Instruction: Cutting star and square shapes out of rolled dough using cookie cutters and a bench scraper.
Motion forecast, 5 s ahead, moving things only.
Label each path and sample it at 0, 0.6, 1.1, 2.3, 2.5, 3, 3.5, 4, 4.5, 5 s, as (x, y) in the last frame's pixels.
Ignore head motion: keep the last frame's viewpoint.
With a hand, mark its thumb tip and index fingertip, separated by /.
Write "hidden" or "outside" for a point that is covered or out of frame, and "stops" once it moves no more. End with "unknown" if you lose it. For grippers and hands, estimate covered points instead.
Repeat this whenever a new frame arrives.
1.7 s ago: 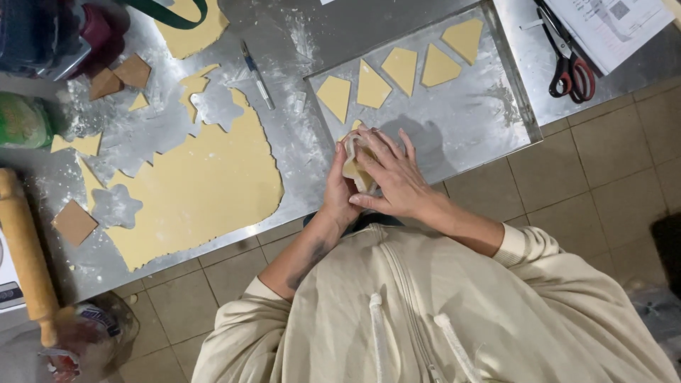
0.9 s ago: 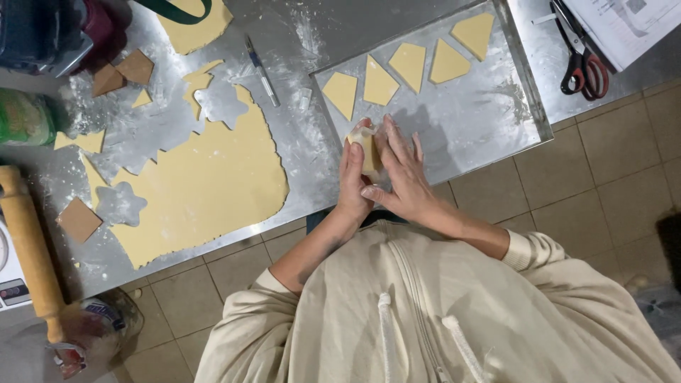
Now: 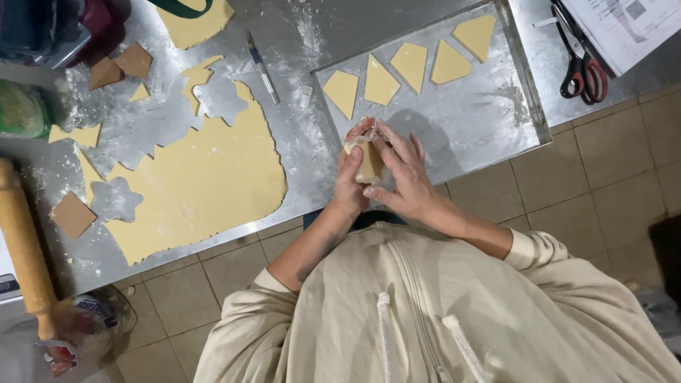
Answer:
white star cookie cutter: (365, 159) (376, 155) (389, 144) (393, 145) (394, 145) (390, 143) (392, 148) (394, 147) (394, 137) (384, 147)
star-shaped dough piece: (367, 162) (377, 157) (392, 145) (394, 145) (395, 145) (392, 142) (394, 147) (395, 147) (394, 137) (384, 146)
left hand: (354, 147)/(366, 122) (356, 136)/(378, 122) (361, 116)/(399, 119) (375, 120)/(399, 116) (376, 121)/(399, 116) (368, 117)/(397, 114) (369, 118)/(401, 120) (369, 116)/(404, 117) (343, 111)/(399, 108) (331, 113)/(392, 95)
right hand: (366, 193)/(376, 134) (374, 183)/(385, 133) (392, 170)/(400, 119) (407, 170)/(411, 128) (407, 169)/(409, 128) (409, 169)/(414, 139) (413, 176)/(412, 162) (413, 173)/(412, 162) (398, 176)/(400, 162) (393, 189)/(394, 159)

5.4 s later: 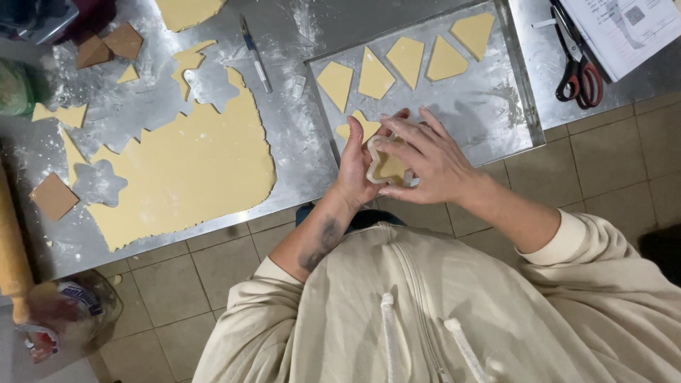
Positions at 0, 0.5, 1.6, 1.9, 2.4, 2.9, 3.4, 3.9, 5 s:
white star cookie cutter: (393, 162) (396, 160) (399, 159) (401, 159) (415, 152) (526, 142) (536, 162) (536, 163) (349, 183)
star-shaped dough piece: (393, 164) (394, 163) (402, 161) (405, 158) (408, 152) (402, 113) (436, 112) (437, 114) (399, 199)
left hand: (347, 117)/(408, 113) (355, 119)/(409, 116) (357, 118)/(417, 123) (357, 120)/(413, 129) (367, 118)/(418, 128) (388, 113)/(394, 89) (409, 116)/(420, 95) (406, 114)/(421, 86) (369, 202)/(352, 165)
right hand: (386, 192)/(380, 146) (390, 179)/(387, 146) (391, 182)/(384, 172) (392, 175)/(388, 167) (407, 171)/(405, 162) (532, 145)/(532, 138) (543, 166)/(543, 156) (545, 166)/(545, 155) (354, 198)/(344, 162)

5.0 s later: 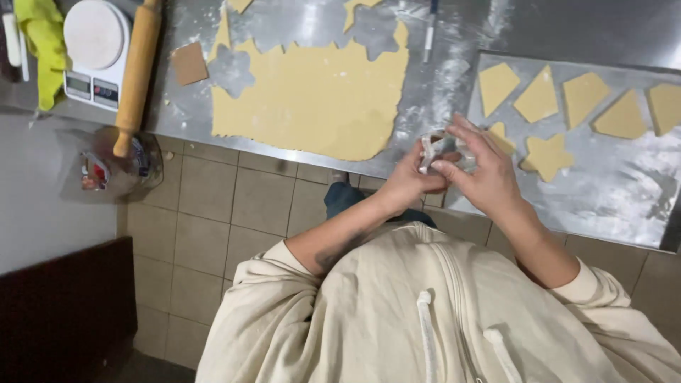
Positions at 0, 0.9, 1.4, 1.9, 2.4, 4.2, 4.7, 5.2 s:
white star cookie cutter: (437, 151) (455, 94) (380, 129) (353, 121) (355, 124) (364, 95) (367, 106) (363, 100)
left hand: (444, 179)/(443, 138) (391, 197)/(400, 151) (333, 113)/(309, 63) (335, 150)/(305, 100) (334, 147)/(305, 101) (351, 100)/(365, 73) (389, 115)/(391, 83) (385, 115)/(389, 80)
right hand: (438, 167)/(451, 127) (443, 131)/(454, 120) (384, 155)/(390, 135) (367, 148)/(372, 122) (366, 149)/(374, 123) (337, 122)/(342, 81) (341, 130)/(343, 91) (341, 126)/(339, 88)

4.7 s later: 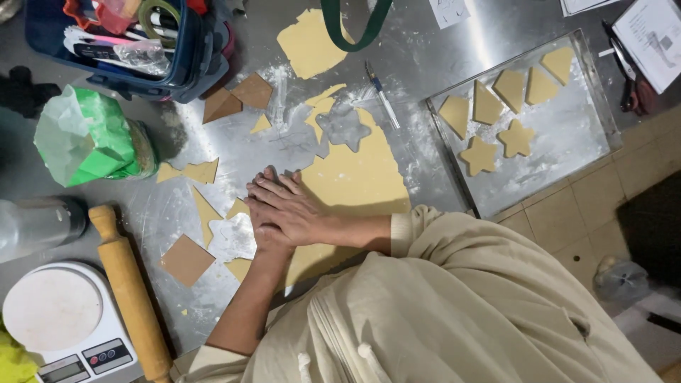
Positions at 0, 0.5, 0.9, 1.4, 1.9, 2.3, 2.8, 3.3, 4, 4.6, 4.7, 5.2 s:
white star cookie cutter: (276, 196) (270, 193) (274, 195) (278, 209) (282, 211) (284, 225) (287, 224) (288, 229) (288, 232) (294, 234) (292, 232) (286, 232)
star-shaped dough piece: hidden hidden hidden (278, 208) (282, 212) (284, 225) (284, 227) (285, 232) (288, 233) (293, 234) (292, 232) (284, 233)
left hand: (300, 190)/(288, 166) (296, 194)/(284, 166) (293, 195)/(280, 167) (290, 227)/(247, 183) (284, 244)/(259, 203) (232, 223)/(274, 196) (254, 218)/(271, 191) (267, 220)/(274, 190) (253, 215)/(281, 197) (251, 218)/(287, 199) (248, 215)/(285, 197) (223, 231)/(269, 188)
right hand: (262, 231)/(248, 198) (260, 226)/(242, 195) (284, 220)/(273, 188) (310, 222)/(305, 181) (300, 229)/(288, 189) (303, 243)/(292, 199) (287, 266)/(275, 203) (287, 266)/(273, 208) (297, 270)/(267, 245) (305, 275)/(273, 249) (312, 272)/(280, 248) (300, 263)/(297, 244)

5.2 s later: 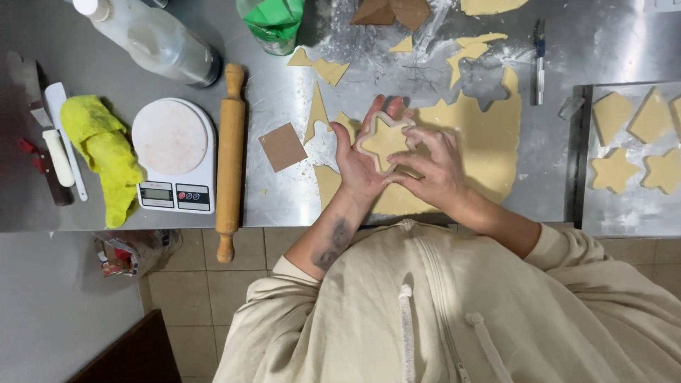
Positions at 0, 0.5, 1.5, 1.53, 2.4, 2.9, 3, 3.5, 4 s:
white star cookie cutter: (385, 143) (392, 158) (391, 146) (391, 146) (398, 164) (387, 153) (387, 153) (440, 127) (474, 82)
star-shaped dough piece: (384, 143) (392, 160) (390, 153) (390, 153) (398, 170) (391, 158) (391, 158) (391, 151) (408, 153)
left hand: (327, 122)/(382, 96) (341, 117)/(402, 110) (333, 127)/(386, 94) (334, 126)/(385, 94) (340, 122)/(409, 116) (332, 123)/(390, 97) (334, 121)/(388, 96) (335, 124)/(390, 101) (341, 124)/(405, 107)
right hand: (387, 177)/(395, 156) (390, 195)/(371, 153) (382, 168)/(381, 131) (382, 167)/(381, 130) (401, 199)/(376, 158) (385, 178)/(370, 140) (383, 178)/(370, 140) (422, 143)/(436, 114) (448, 100)/(470, 68)

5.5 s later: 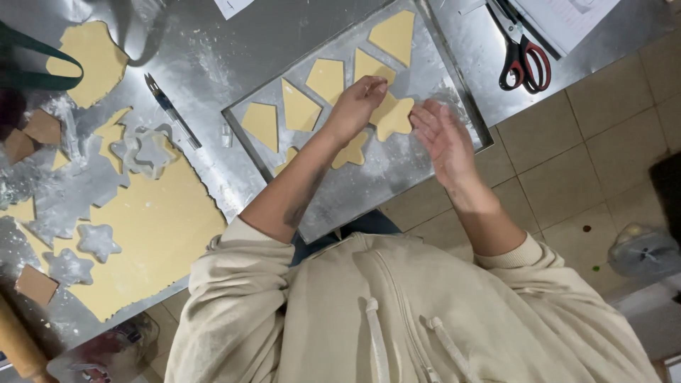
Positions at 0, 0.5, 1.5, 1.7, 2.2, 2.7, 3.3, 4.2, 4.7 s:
white star cookie cutter: (151, 151) (151, 151) (151, 151) (151, 151) (151, 151) (151, 151) (296, 131) (249, 55) (249, 55)
star-shaped dough piece: (393, 116) (394, 150) stops
brown square cardboard template: (36, 285) (36, 285) (36, 285) (36, 285) (36, 285) (168, 277) (175, 266) (209, 251) (223, 239)
left hand: (384, 87)/(386, 81) (391, 101)/(392, 96) (255, 203)/(255, 194) (239, 238)/(238, 229) (185, 290)/(176, 285) (175, 299)/(136, 287) (157, 278)/(152, 270) (193, 257)/(185, 245) (208, 244)/(201, 229)
right hand: (449, 109)/(427, 103) (458, 106)/(443, 94) (379, 138)/(376, 130) (349, 154)/(346, 147) (294, 220)/(289, 206) (306, 193)/(305, 178) (323, 142)/(320, 137) (313, 91)/(332, 49) (340, 99)/(379, 58)

